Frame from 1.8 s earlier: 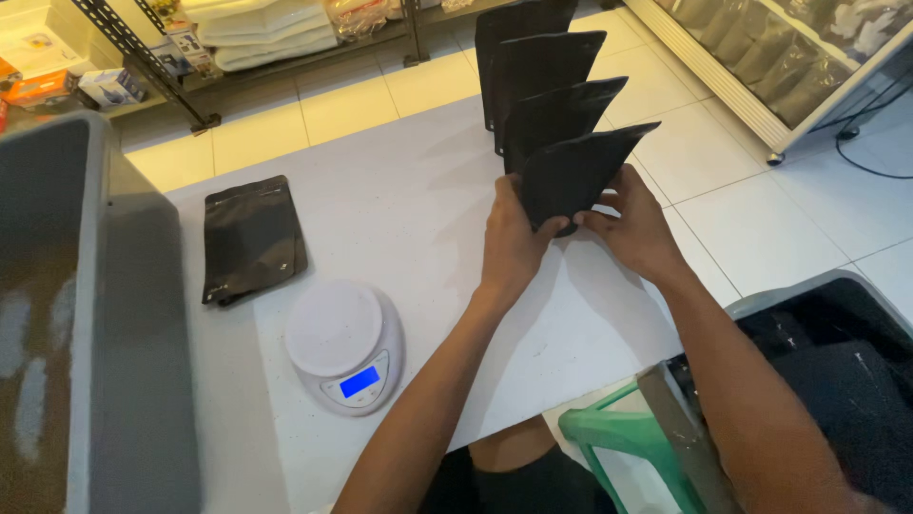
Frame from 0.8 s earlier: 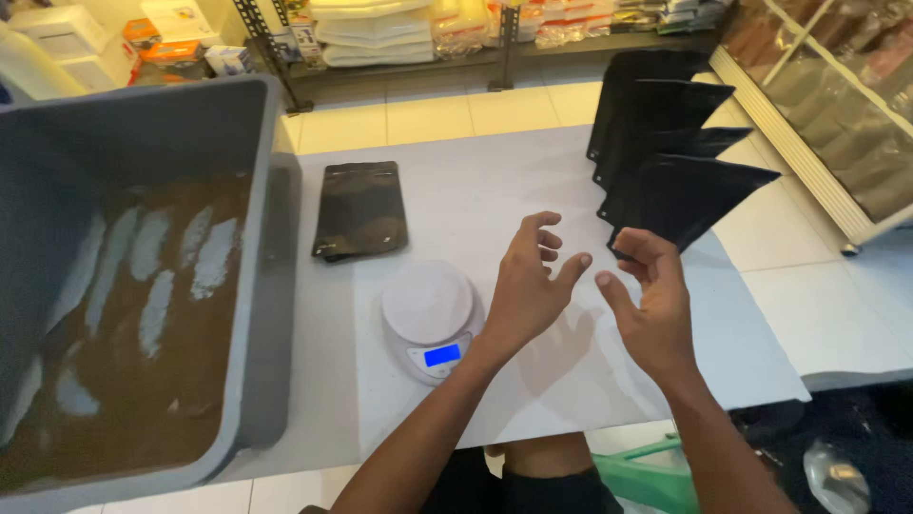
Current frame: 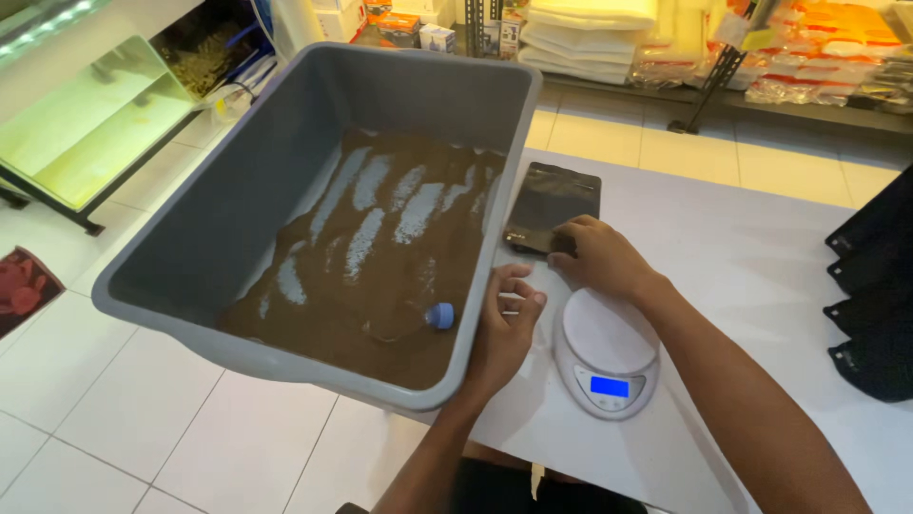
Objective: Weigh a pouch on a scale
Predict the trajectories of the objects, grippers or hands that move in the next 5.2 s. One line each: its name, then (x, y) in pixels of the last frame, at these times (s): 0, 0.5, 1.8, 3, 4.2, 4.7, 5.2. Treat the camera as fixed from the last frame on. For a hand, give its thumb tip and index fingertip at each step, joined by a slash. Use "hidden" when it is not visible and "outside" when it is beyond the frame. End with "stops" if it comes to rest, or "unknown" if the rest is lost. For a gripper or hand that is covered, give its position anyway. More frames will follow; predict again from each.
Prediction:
black zip pouch: (553, 206) (566, 233) (646, 305) (608, 308) (670, 344) (695, 359) (705, 356)
left hand: (538, 297)/(525, 273) (547, 289)/(542, 270) (722, 402)/(725, 344) (690, 375)/(677, 309) (598, 301)/(592, 279) (594, 339)/(603, 323) (583, 337)/(592, 330)
right hand: (552, 257)/(555, 235) (607, 215)/(599, 215) (725, 405)/(721, 362) (709, 380)/(705, 360) (737, 428)/(714, 392) (785, 424)/(764, 425) (795, 429)/(814, 471)

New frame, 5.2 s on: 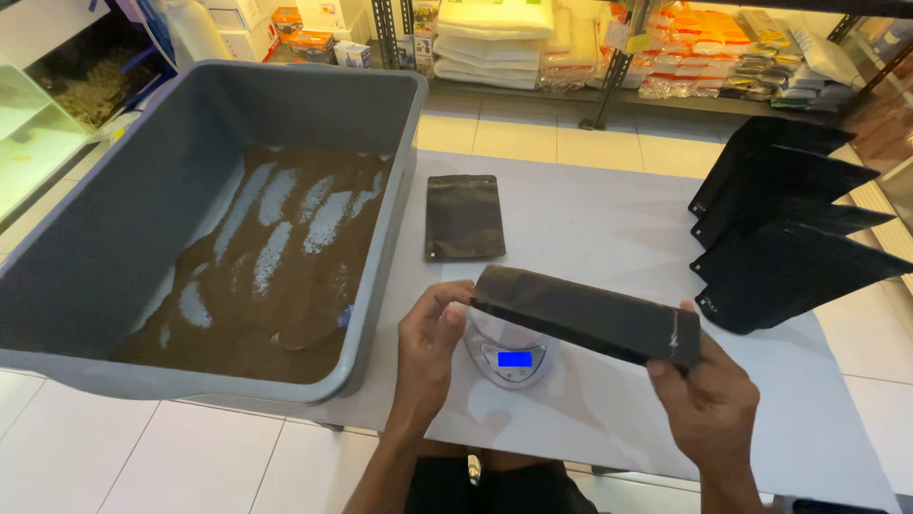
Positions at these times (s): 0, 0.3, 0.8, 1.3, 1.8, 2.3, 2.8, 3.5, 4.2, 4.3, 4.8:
black zip pouch: (585, 316) (575, 330) (570, 311) (537, 328) (554, 310) (451, 227) (137, 206) (147, 245) (187, 257) (172, 250) (146, 249)
clear cut-bottle scoop with blue cap: (314, 328) (314, 328) (314, 328) (314, 328) (314, 328) (314, 328) (314, 328) (310, 246) (190, 164) (232, 138) (281, 313)
left hand: (459, 308)/(478, 304) (467, 301)/(478, 312) (466, 304)/(471, 301) (424, 288)/(456, 292) (450, 294)/(455, 283) (511, 290)/(483, 135) (205, 216)/(69, 133) (190, 247)/(99, 196) (232, 273)/(155, 207) (216, 265)/(130, 210) (189, 249)/(100, 208)
right hand: (657, 365)/(676, 398) (649, 424)/(630, 363) (635, 366)/(649, 327) (623, 373)/(627, 392) (629, 345)/(625, 301) (492, 292)/(532, 275) (292, 211)/(266, 191) (330, 254)/(327, 243) (281, 150)/(175, 127) (317, 124)/(228, 114) (298, 332)/(280, 333)

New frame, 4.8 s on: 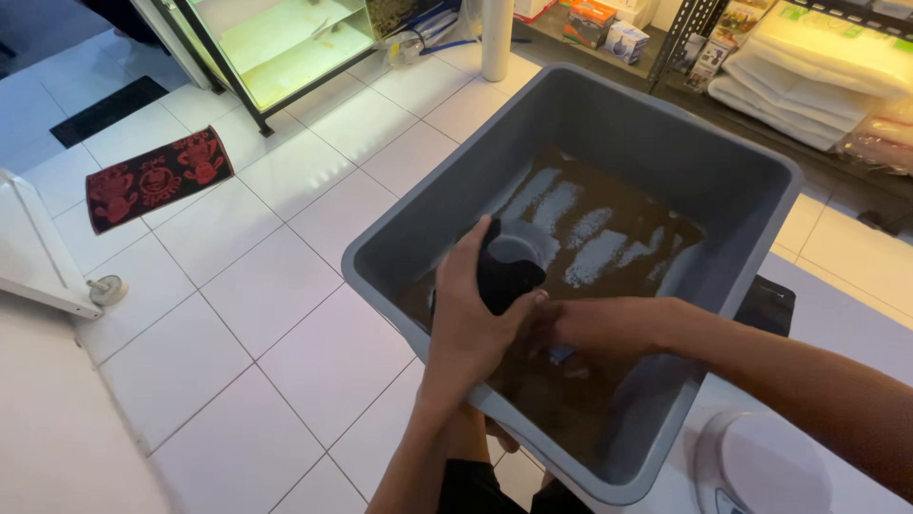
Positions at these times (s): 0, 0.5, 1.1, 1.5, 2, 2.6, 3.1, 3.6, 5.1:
black zip pouch: (508, 271) (535, 293) (522, 277) (521, 276) (538, 290) (530, 285) (526, 276) (533, 287) (536, 290)
clear cut-bottle scoop with blue cap: (549, 347) (667, 237) (599, 242) (564, 360) (683, 262) (615, 214) (564, 357) (663, 243) (686, 280)
left hand: (546, 293)/(485, 216) (563, 332)/(525, 241) (552, 309)/(504, 230) (558, 301)/(500, 221) (561, 327)/(529, 240) (561, 312)/(518, 232) (561, 303)/(505, 225) (565, 316)/(523, 236) (566, 321)/(528, 238)
right hand: (558, 374)/(536, 360) (703, 260)/(667, 213) (668, 230)/(605, 231) (583, 382)/(567, 368) (707, 285)/(676, 242) (655, 228)/(631, 198) (581, 390)/(555, 374) (704, 267)/(666, 219) (712, 292)/(675, 262)

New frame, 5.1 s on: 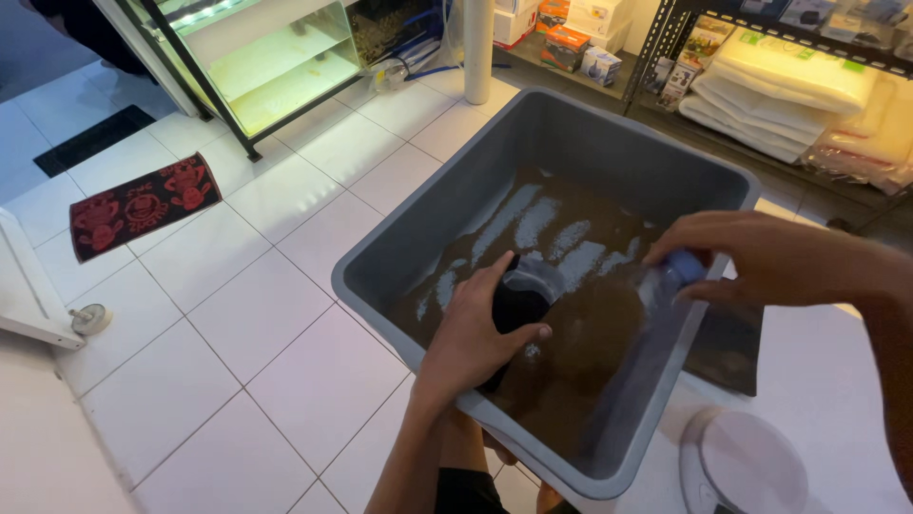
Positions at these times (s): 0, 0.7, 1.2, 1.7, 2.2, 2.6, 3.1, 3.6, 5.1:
clear cut-bottle scoop with blue cap: (659, 286) (582, 268) (563, 362) (636, 318) (584, 272) (620, 268) (589, 345) (622, 257) (630, 249)
left hand: (549, 328)/(511, 251) (543, 315)/(503, 248) (538, 322)/(490, 240) (534, 345)/(523, 265) (542, 351)/(538, 268) (541, 346)/(532, 264) (536, 339)/(525, 254) (547, 350)/(533, 256) (539, 339)/(524, 254)
right hand: (684, 296)/(649, 270) (636, 287)/(601, 257) (578, 373)/(571, 355) (650, 332)/(628, 306) (628, 284)/(596, 266) (660, 250)/(617, 256) (603, 355)/(579, 336) (654, 272)/(618, 242) (667, 260)/(632, 231)

